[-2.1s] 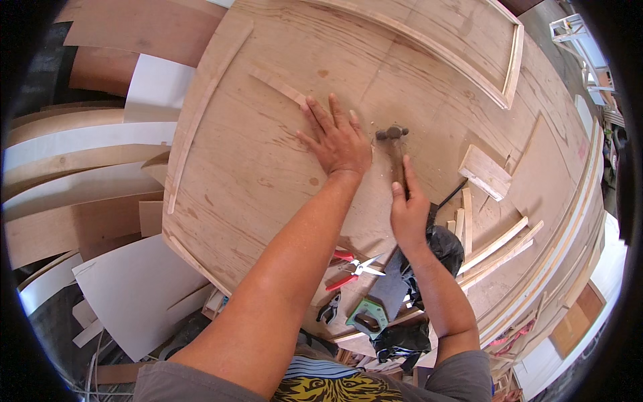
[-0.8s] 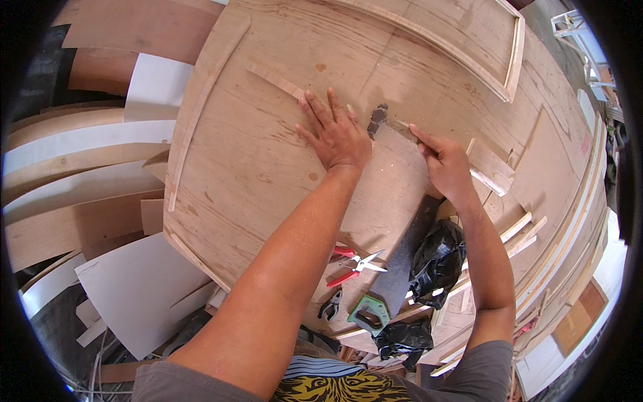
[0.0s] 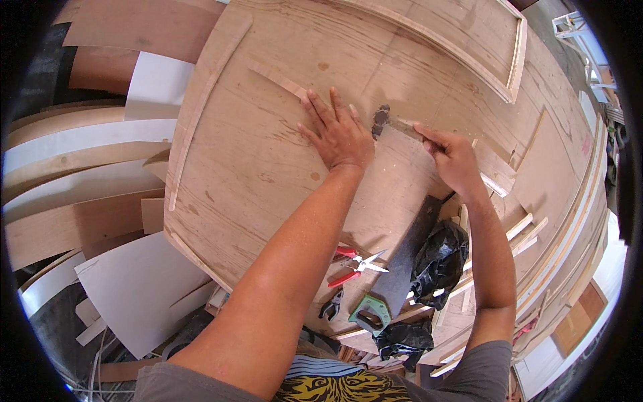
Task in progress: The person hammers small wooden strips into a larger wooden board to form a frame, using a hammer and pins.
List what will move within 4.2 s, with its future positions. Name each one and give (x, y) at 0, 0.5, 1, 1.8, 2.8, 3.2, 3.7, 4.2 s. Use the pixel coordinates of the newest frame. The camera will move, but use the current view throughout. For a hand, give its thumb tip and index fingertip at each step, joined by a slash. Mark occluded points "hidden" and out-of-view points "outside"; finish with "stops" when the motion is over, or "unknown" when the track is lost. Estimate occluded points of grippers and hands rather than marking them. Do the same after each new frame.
wooden-handled hammer: (405, 128) (414, 119) (406, 129) (407, 134) (416, 120) (407, 131) (419, 129) (416, 124)
right hand: (430, 143)/(421, 124) (434, 141)/(424, 122) (434, 147)/(423, 126) (433, 152)/(421, 133) (436, 153)/(426, 130) (431, 150)/(422, 129) (433, 157)/(426, 137) (432, 155)/(422, 132)

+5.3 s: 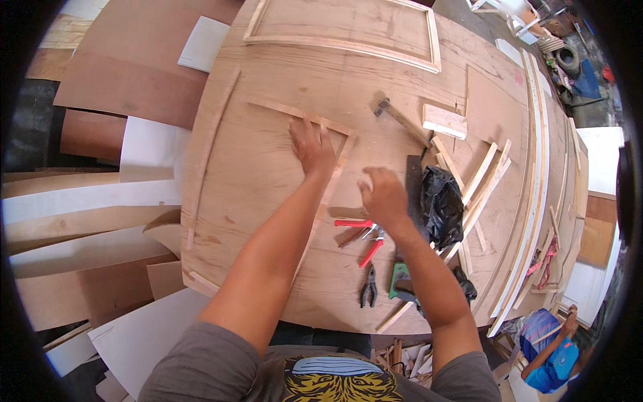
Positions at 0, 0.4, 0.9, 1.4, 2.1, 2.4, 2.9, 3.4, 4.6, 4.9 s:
three-sided wooden frame: (330, 193) (332, 212) (332, 217) (332, 222) (340, 217) (335, 209) (328, 227) (332, 226) (339, 215) (331, 221)
long thin wooden strip: (206, 156) (206, 156) (219, 156) (217, 174) (229, 185) (223, 181) (214, 191) (218, 192) (219, 186) (219, 186)
left hand: (321, 128)/(303, 117) (237, 205)/(227, 185) (216, 218)/(211, 205) (216, 232)/(213, 220) (229, 239)/(229, 222) (225, 222)/(226, 201) (215, 241)/(230, 227) (219, 244)/(234, 231) (273, 105)/(283, 90) (272, 95)/(286, 84)
right hand: (361, 184)/(368, 170) (311, 240)/(333, 226) (310, 242)/(327, 228) (309, 278)/(319, 262) (316, 281)/(332, 267) (289, 284)/(308, 280) (245, 285)/(257, 281) (247, 282)/(257, 278) (259, 289)/(263, 297) (255, 296)/(269, 301)

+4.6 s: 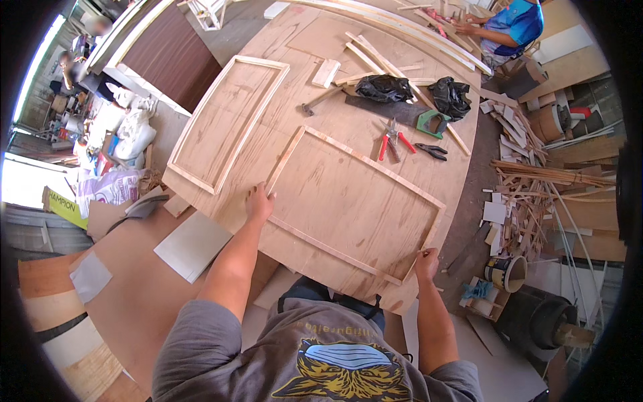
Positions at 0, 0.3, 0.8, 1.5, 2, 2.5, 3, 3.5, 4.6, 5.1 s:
three-sided wooden frame: (375, 164) (379, 167) (376, 185) (355, 215) (346, 237) (344, 239) stops
long thin wooden strip: (327, 249) (327, 249) (327, 249) (327, 249) (327, 249) (327, 249) (322, 242) (355, 236) (340, 151) (340, 150)
left hand: (274, 195)/(264, 185) (268, 190)/(263, 177) (250, 158)/(245, 149) (277, 120)/(271, 116) (294, 146)/(287, 135) (294, 187)/(287, 173) (303, 223)/(299, 214) (291, 204)/(292, 202) (335, 166)/(332, 165) (333, 171)/(331, 171)
right hand: (420, 252)/(427, 251) (425, 254)/(431, 243) (453, 250)/(448, 239) (459, 226)/(457, 225) (435, 226)/(438, 230) (402, 249)/(408, 242) (376, 271)/(377, 266) (412, 265)/(415, 259) (376, 174)/(379, 156) (393, 163)/(389, 152)

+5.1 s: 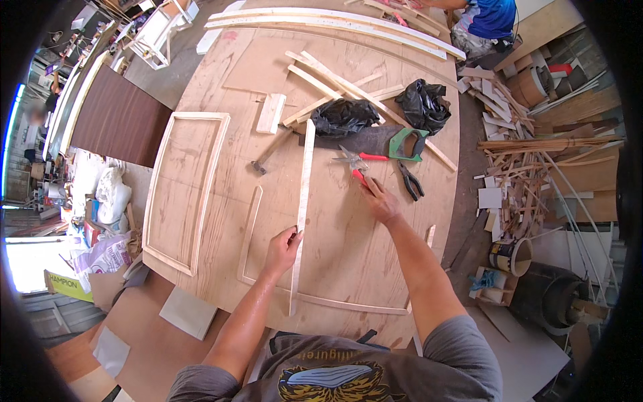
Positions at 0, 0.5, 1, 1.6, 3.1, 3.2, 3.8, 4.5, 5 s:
three-sided wooden frame: (327, 303) (327, 303) (326, 301) (316, 306) (315, 320) stops
long thin wooden strip: (301, 216) (304, 195) (253, 234) (241, 259) (322, 282) (326, 284) (320, 262) (333, 236) (343, 219)
red-handled shears: (357, 163) (363, 148) (370, 161) stops
green-handled hand saw: (372, 141) (373, 126) stops
left hand: (301, 233)/(300, 231) (296, 211)/(297, 204) (254, 251)/(244, 244) (240, 273)/(235, 269) (354, 281)/(349, 269) (356, 278)/(349, 267) (336, 233)/(325, 240) (333, 211)/(332, 222) (257, 218)/(248, 214)
right hand: (370, 197)/(363, 185) (376, 179)/(373, 167) (424, 261)/(434, 254) (412, 288)/(417, 284) (400, 280)/(402, 271) (403, 278)/(407, 267) (347, 290)/(355, 279) (379, 244)/(378, 236) (384, 230)/(382, 218)

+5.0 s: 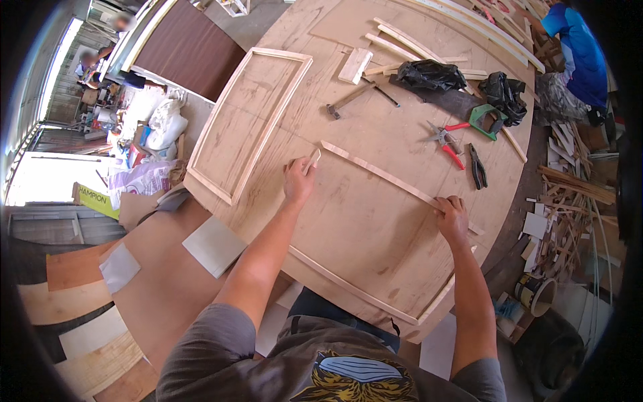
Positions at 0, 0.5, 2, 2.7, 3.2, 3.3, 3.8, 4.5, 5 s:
three-sided wooden frame: (342, 283) (323, 273) (373, 299) (379, 300) (378, 300) (379, 301) (380, 302) (387, 307) (361, 292)
long thin wooden strip: (404, 186) (402, 186) (415, 202) (412, 206) (412, 204) (413, 205) (413, 206) (415, 206) (406, 202)
left hand: (315, 165)/(307, 160) (323, 166)/(320, 150) (453, 234)/(461, 226) (450, 236)/(458, 231) (450, 237)/(459, 231) (453, 237)/(460, 231) (459, 237)/(463, 235) (461, 248)/(465, 237) (462, 249)/(465, 237)
right hand: (437, 212)/(439, 199) (366, 176)/(364, 161) (451, 257)/(461, 253) (452, 256)/(461, 252) (451, 257)/(461, 252) (451, 257)/(461, 253) (449, 257)/(460, 252) (449, 257)/(458, 251) (461, 260)/(466, 250)

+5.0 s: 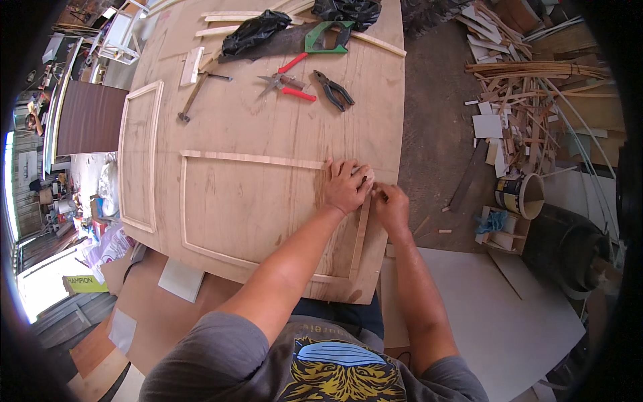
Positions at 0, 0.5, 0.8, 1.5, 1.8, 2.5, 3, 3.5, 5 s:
left hand: (370, 182)/(367, 167) (364, 184)/(362, 171) (364, 186)/(359, 177) (364, 170)/(345, 158) (355, 171)/(336, 164) (347, 173)/(327, 167) stops
right hand: (377, 195)/(378, 182) (371, 172)/(373, 168) (372, 172)/(376, 168) (380, 168)/(379, 164) (375, 172)/(374, 167) (377, 174)/(377, 170) (315, 124)/(316, 119) (351, 144)/(351, 144) (378, 167)/(371, 166)

